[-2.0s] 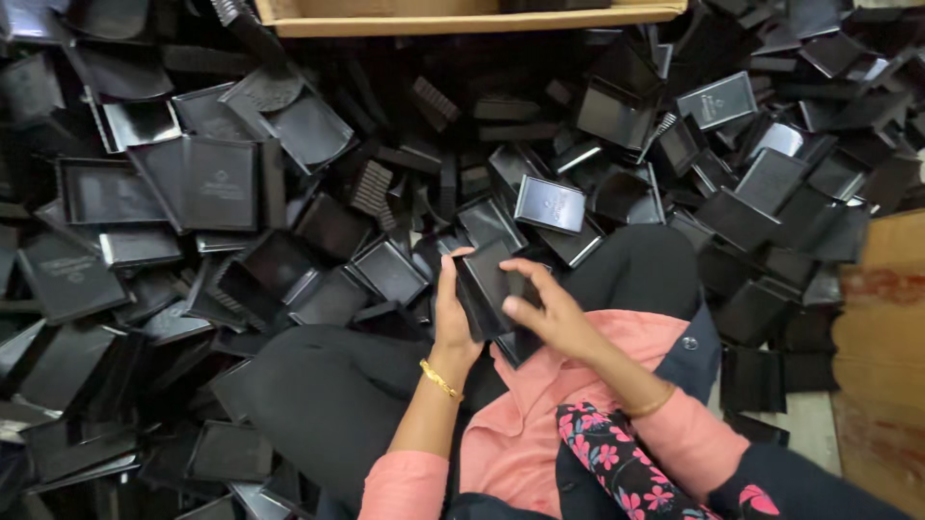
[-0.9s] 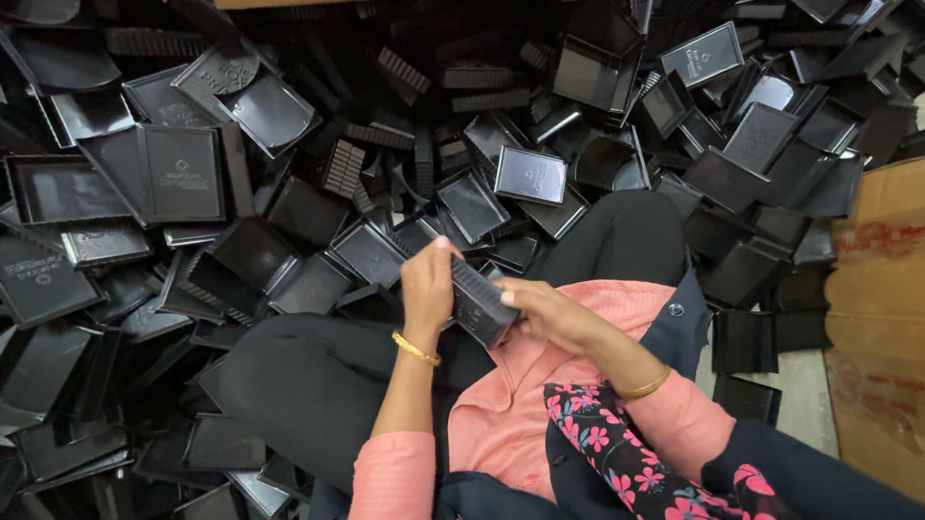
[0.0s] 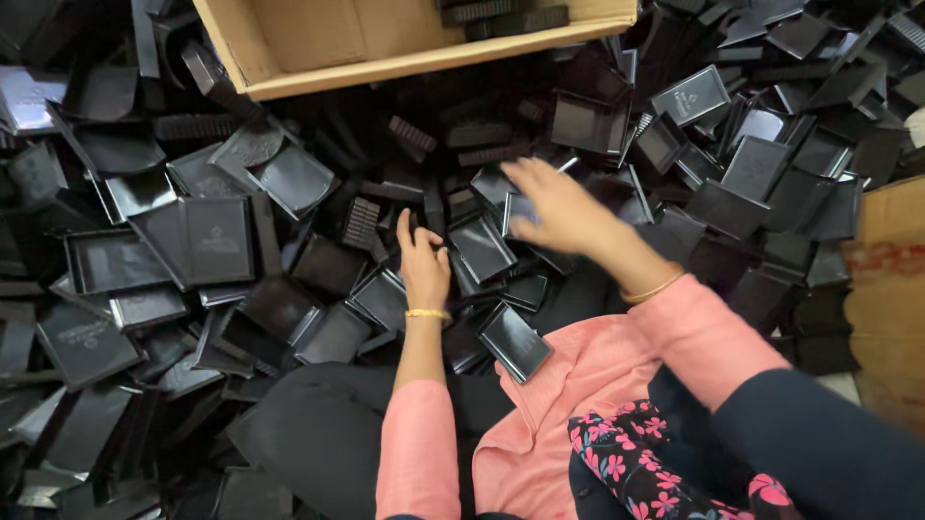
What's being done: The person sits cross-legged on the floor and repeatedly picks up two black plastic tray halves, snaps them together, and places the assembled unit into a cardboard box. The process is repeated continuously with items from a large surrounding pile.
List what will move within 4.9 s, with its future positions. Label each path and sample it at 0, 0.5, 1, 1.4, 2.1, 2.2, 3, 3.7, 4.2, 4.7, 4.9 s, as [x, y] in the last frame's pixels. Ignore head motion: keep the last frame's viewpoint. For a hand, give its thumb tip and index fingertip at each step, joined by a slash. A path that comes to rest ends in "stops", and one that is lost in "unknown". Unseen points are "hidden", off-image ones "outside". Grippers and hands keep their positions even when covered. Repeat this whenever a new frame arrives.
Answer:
black ribbed tray half: hidden [481, 337] [508, 314] [456, 331] [459, 332] [451, 333] hidden hidden hidden hidden hidden
black plastic tray half: [529, 217] [552, 245] [556, 267] [472, 319] [462, 350] [456, 352] hidden hidden hidden hidden hidden
black ribbed tray half: hidden hidden hidden hidden [474, 281] [474, 281] [473, 304] [450, 317] [447, 314] [473, 310] hidden
black plastic tray half: hidden hidden hidden [549, 251] [549, 251] [549, 251] [531, 233] [470, 316] [463, 315] [475, 328] hidden
left hand: [445, 250]/[435, 238] [462, 324]/[459, 295] [471, 314]/[473, 285] [418, 295]/[452, 269] [395, 301]/[428, 316] [384, 305]/[422, 311] [464, 304]/[446, 285] [411, 285]/[437, 269] [407, 296]/[436, 272] [420, 285]/[428, 293] [501, 284]/[478, 250]
right hand: [512, 220]/[503, 161] [549, 263]/[573, 209] [556, 283]/[552, 244] [478, 342]/[487, 276] [480, 363]/[476, 332] [481, 356]/[475, 319] [538, 260]/[572, 241] [460, 348]/[471, 277] [466, 342]/[462, 284] [495, 341]/[493, 298] unknown

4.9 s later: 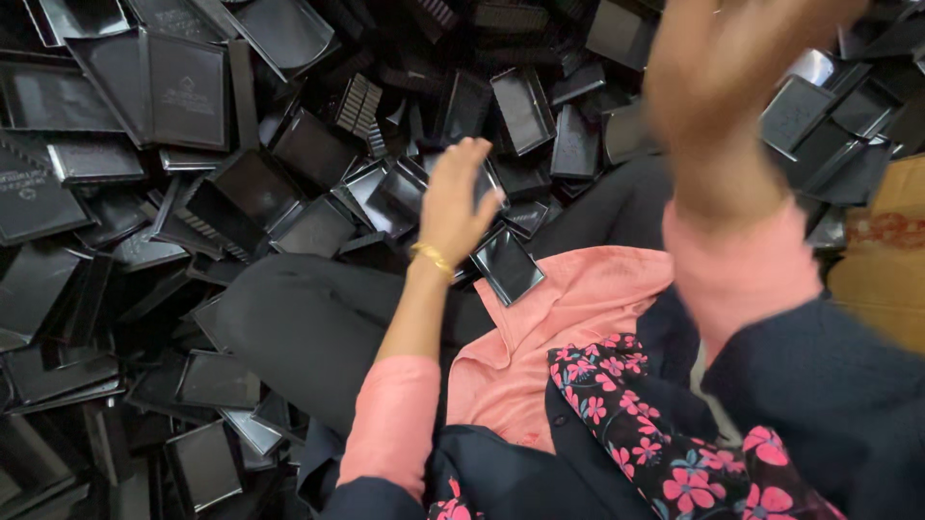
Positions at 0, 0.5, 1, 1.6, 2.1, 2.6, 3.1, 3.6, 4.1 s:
black ribbed tray half: hidden [484, 190] [429, 197] [350, 209] [417, 218] [466, 251] [456, 235] [472, 245] hidden
black plastic tray half: [522, 110] [520, 139] [477, 171] [477, 259] stops
black plastic tray half: hidden hidden hidden hidden hidden [498, 226] [474, 227] [470, 261] hidden
black ribbed tray half: hidden hidden hidden hidden [430, 180] [430, 180] [430, 180] [430, 180] [391, 188]
left hand: [497, 195]/[478, 154] [471, 210]/[466, 183] [379, 173]/[395, 137] [295, 186]/[311, 165] [362, 183]/[399, 166] [425, 196]/[466, 185] [416, 198]/[454, 189] [419, 199]/[433, 221] [422, 192]/[407, 159]

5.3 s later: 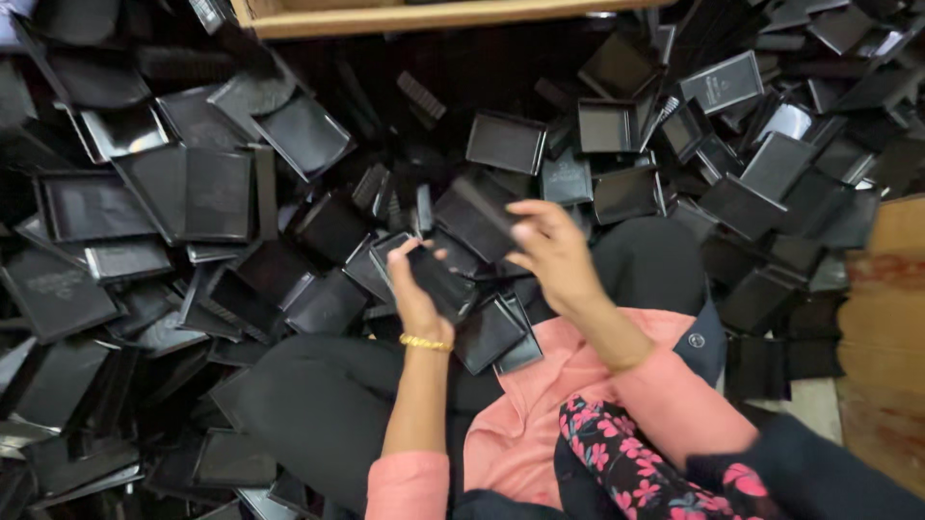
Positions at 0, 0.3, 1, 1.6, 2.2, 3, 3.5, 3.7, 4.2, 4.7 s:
black ribbed tray half: [439, 282] [477, 305] [484, 288] [502, 296] hidden hidden hidden hidden hidden hidden
black plastic tray half: [480, 218] [495, 274] [492, 285] [490, 313] hidden hidden hidden hidden hidden hidden
black ribbed tray half: hidden hidden [457, 200] [457, 200] [443, 230] [427, 266] [467, 281] [468, 278] hidden hidden
black plastic tray half: hidden hidden hidden hidden hidden [450, 259] [466, 298] [468, 296] hidden hidden
black ribbed tray half: hidden hidden hidden hidden hidden hidden [445, 196] [445, 196] [440, 191] [424, 253]
left hand: [391, 254]/[416, 239] [442, 253]/[476, 243] [444, 250]/[473, 240] [469, 257]/[450, 281] [513, 199]/[508, 182] [400, 237]/[422, 213] [426, 237]/[420, 264] [418, 239]/[433, 254] [478, 220]/[469, 202] [398, 255]/[397, 220]
right hand: [517, 239]/[513, 220] [494, 309]/[507, 281] [488, 327]/[502, 265] [499, 333]/[498, 299] [520, 141]/[551, 130] [444, 301]/[457, 250] [479, 319]/[482, 287] [493, 308]/[491, 277] [512, 208]/[502, 171] [593, 240]/[615, 213]

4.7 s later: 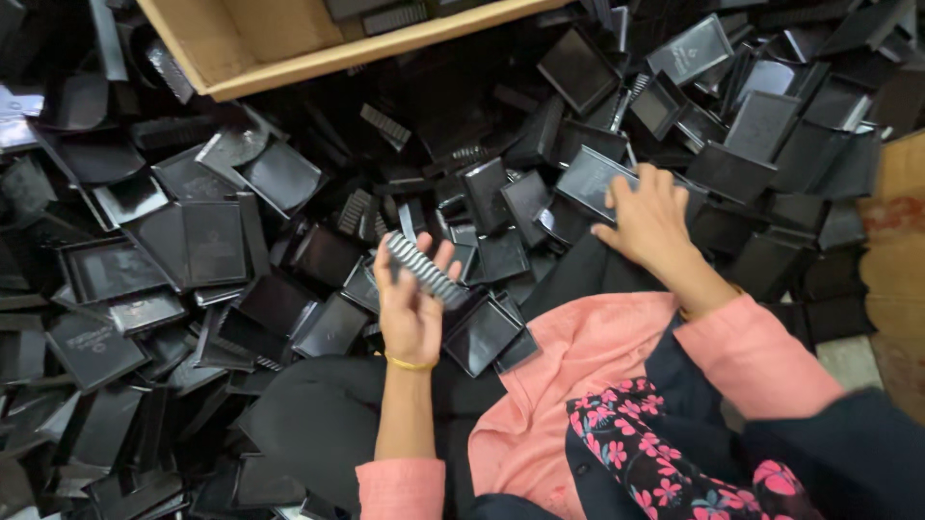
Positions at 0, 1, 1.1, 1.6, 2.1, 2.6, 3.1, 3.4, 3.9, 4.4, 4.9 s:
black plastic tray half: [481, 335] [481, 335] [481, 335] [494, 320] [448, 288] [462, 287] [475, 300] [463, 290] hidden hidden hidden
black ribbed tray half: [425, 269] [467, 293] [466, 298] hidden hidden hidden hidden hidden hidden hidden hidden
black plastic tray half: [596, 182] [468, 312] [467, 317] hidden hidden hidden hidden hidden hidden hidden hidden
black plastic tray half: hidden [569, 209] [569, 209] [526, 234] [487, 258] [486, 273] [485, 315] [475, 307] hidden hidden hidden
black ribbed tray half: hidden hidden hidden hidden hidden hidden hidden hidden [510, 278] [480, 302] [475, 288]
black plastic tray half: hidden hidden hidden hidden hidden hidden hidden hidden hidden [494, 256] [482, 210]
left hand: [401, 274]/[398, 241] [413, 263]/[426, 276] [408, 272]/[425, 286] [483, 287]/[469, 275] [451, 276]/[437, 238] [430, 259]/[463, 236] [417, 263]/[441, 281] [398, 266]/[433, 273] [509, 292]/[510, 272] [428, 257]/[459, 239] [430, 256]/[464, 243]
right hand: [599, 231]/[616, 200] [493, 325]/[488, 294] [487, 327]/[485, 302] [501, 211]/[505, 164] [517, 278]/[513, 260] [485, 321]/[500, 269] [503, 328]/[509, 296] [500, 310]/[502, 277] [493, 162]/[509, 134] [551, 262]/[555, 230] [504, 302]/[516, 237]

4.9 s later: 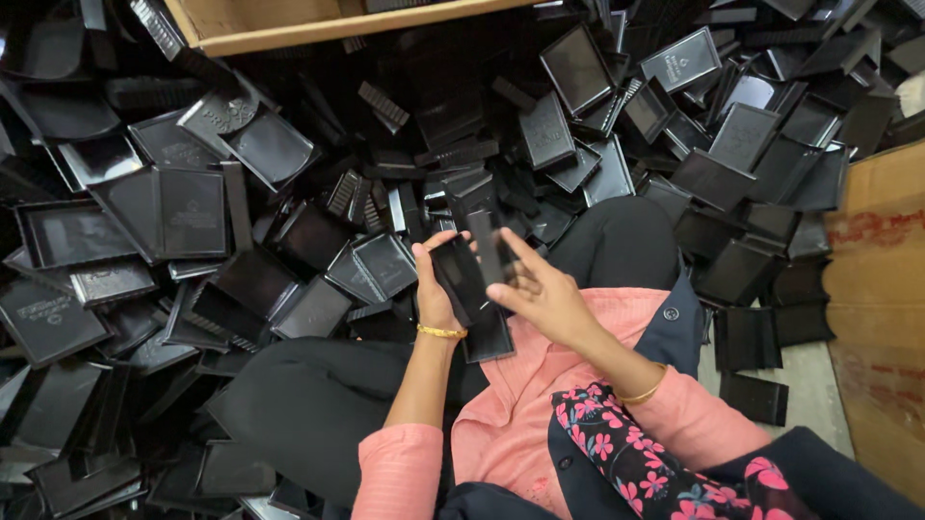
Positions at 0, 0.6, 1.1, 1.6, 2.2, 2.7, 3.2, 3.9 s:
black plastic tray half: [470, 195] [470, 195] [470, 195] [481, 203] [445, 273] [452, 287] [446, 285] [466, 280]
black plastic tray half: [488, 257] [475, 276] [473, 305] hidden hidden hidden hidden hidden
black plastic tray half: hidden hidden hidden hidden [506, 242] [473, 278] [463, 282] [485, 283]
left hand: [416, 247]/[450, 235] [422, 251]/[454, 231] [420, 257]/[432, 268] [481, 195]/[468, 172] [393, 252]/[434, 221] [415, 255]/[449, 231] [404, 263]/[421, 239] [449, 292]/[443, 242]
right hand: [490, 295]/[503, 232] [474, 319]/[477, 264] [491, 321]/[489, 293] [564, 82]/[544, 75] [523, 277]/[537, 261] [473, 326]/[481, 272] [475, 323]/[478, 278] [498, 342]/[508, 280]

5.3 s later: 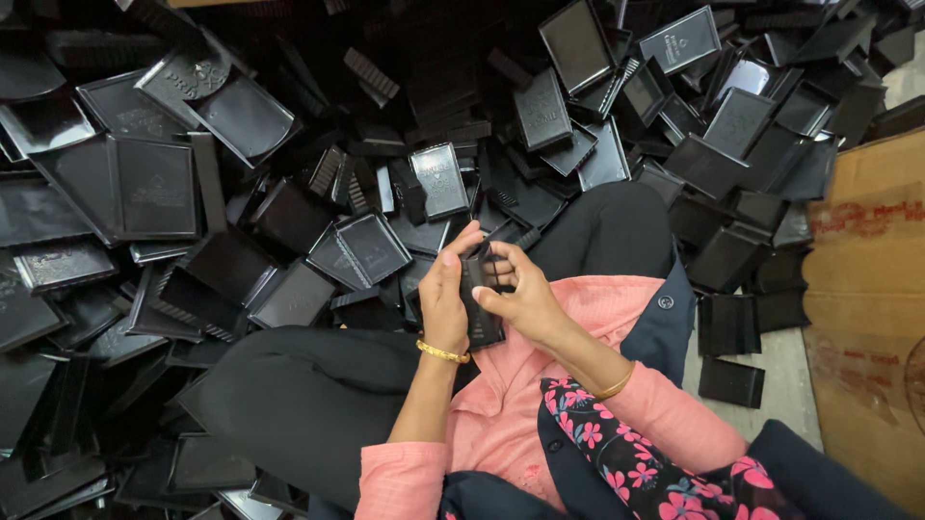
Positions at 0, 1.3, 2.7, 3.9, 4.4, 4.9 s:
black ribbed tray half: [374, 247] [374, 247] [374, 247] [333, 247] [410, 258] [449, 281]
black plastic tray half: hidden hidden hidden [500, 249] [480, 222] [468, 273]
left hand: [446, 251]/[478, 238] [452, 238]/[413, 194] [379, 238]/[419, 231] [351, 236]/[309, 235] [400, 214]/[399, 205] [424, 243]/[454, 238]
right hand: [476, 295]/[481, 252] [491, 174]/[504, 159] [458, 302]/[461, 244] [465, 17]/[451, 3] [487, 260]/[465, 197] [477, 319]/[454, 219]

